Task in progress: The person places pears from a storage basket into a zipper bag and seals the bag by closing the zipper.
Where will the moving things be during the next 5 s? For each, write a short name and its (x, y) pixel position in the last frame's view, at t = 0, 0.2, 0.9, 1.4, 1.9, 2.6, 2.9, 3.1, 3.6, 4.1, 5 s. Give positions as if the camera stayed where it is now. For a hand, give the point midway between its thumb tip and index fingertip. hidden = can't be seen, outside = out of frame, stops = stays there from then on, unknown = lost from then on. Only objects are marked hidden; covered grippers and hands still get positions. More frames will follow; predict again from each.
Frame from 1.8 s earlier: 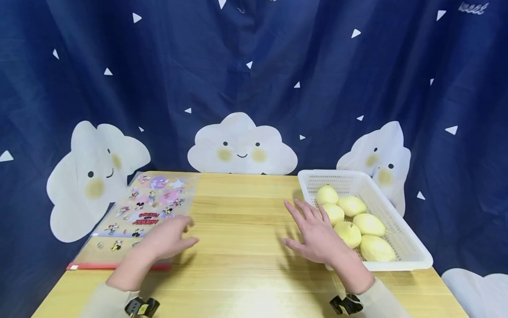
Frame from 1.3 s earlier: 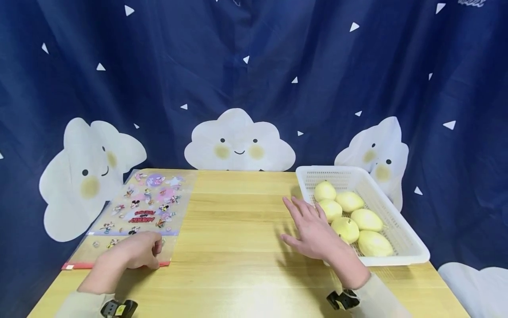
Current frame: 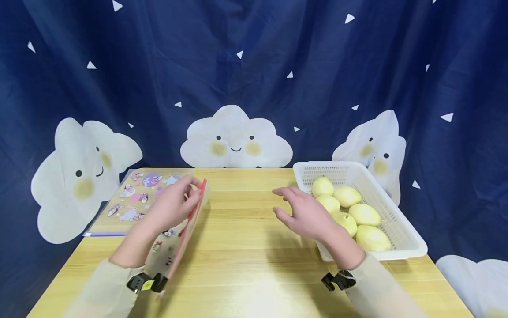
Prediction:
clear cartoon bag with red zipper: (169, 240) (193, 238) (239, 227) (240, 230) (243, 223) (241, 201) (241, 204) (242, 204) (243, 208) stops
left hand: (199, 192) (216, 186) (248, 174) (258, 191) (257, 184) (217, 170) (221, 174) (222, 177) (234, 180) (241, 184) (242, 184)
right hand: (273, 201) (265, 196) (252, 203) (257, 201) (255, 196) (282, 179) (282, 182) (281, 183) (278, 187) (293, 173) (316, 199)

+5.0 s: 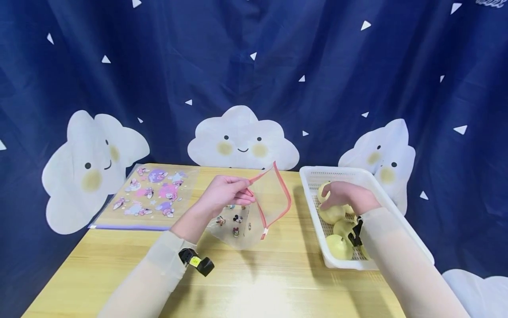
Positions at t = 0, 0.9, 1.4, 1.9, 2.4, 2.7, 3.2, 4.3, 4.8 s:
yellow pear: (331, 212) (331, 211) (328, 205) (325, 185) (308, 167) (292, 166) (269, 175) hidden hidden
left hand: (250, 185) (250, 184) (248, 182) (247, 181) (247, 180) (247, 179) (248, 178) (258, 180) (259, 178)
right hand: (322, 204) (325, 211) (321, 204) (320, 180) (304, 162) (289, 163) (268, 174) unknown

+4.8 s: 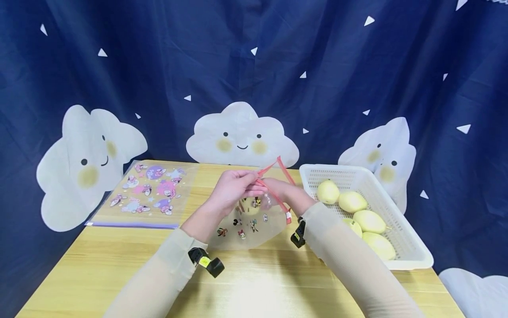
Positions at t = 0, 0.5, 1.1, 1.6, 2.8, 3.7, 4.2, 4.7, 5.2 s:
yellow pear: (352, 201) (352, 201) (352, 201) (352, 201) (352, 201) (350, 202) (349, 193) (346, 181) (331, 168)
left hand: (259, 177) (255, 178) (250, 178) stops

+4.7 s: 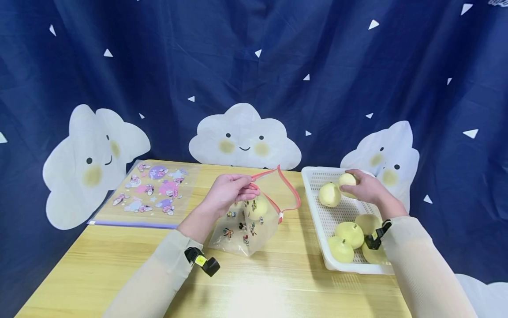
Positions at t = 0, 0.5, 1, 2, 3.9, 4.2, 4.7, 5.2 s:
clear cartoon bag with red zipper: (252, 216) (251, 216) (251, 216) (249, 217) (246, 208) stops
yellow pear: (349, 185) (335, 171) (307, 166) (273, 192) (227, 224) stops
right hand: (343, 180) (329, 164) (300, 161) (264, 194) (254, 206) (266, 200) (308, 179) (321, 184)

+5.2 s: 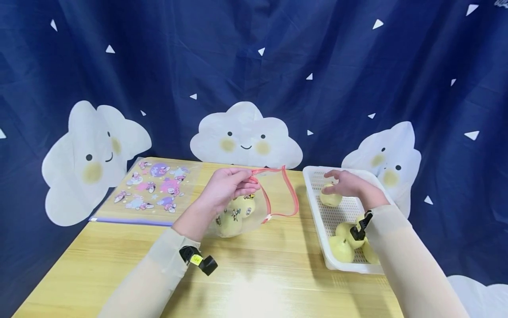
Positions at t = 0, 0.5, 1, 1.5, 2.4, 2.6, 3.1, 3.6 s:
yellow pear: (331, 196) (331, 195) (336, 200) (337, 200) (331, 168) (320, 164) (292, 174) (285, 195)
right hand: (323, 184) (322, 193) (327, 202) (328, 199) (322, 166) (311, 163) (284, 175) (276, 196)

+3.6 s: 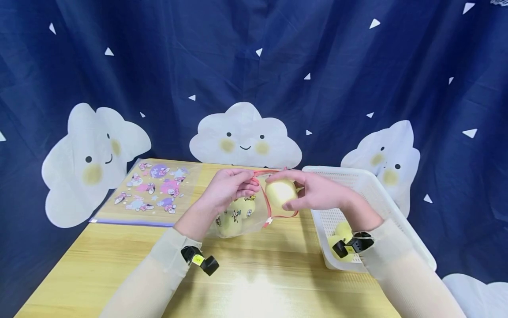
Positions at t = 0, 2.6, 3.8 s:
clear cartoon bag with red zipper: (248, 207) (243, 207) (236, 203)
yellow pear: (281, 194) hidden (238, 198)
left hand: (255, 176) (253, 172) (245, 167)
right hand: (274, 196) (238, 199) (265, 193)

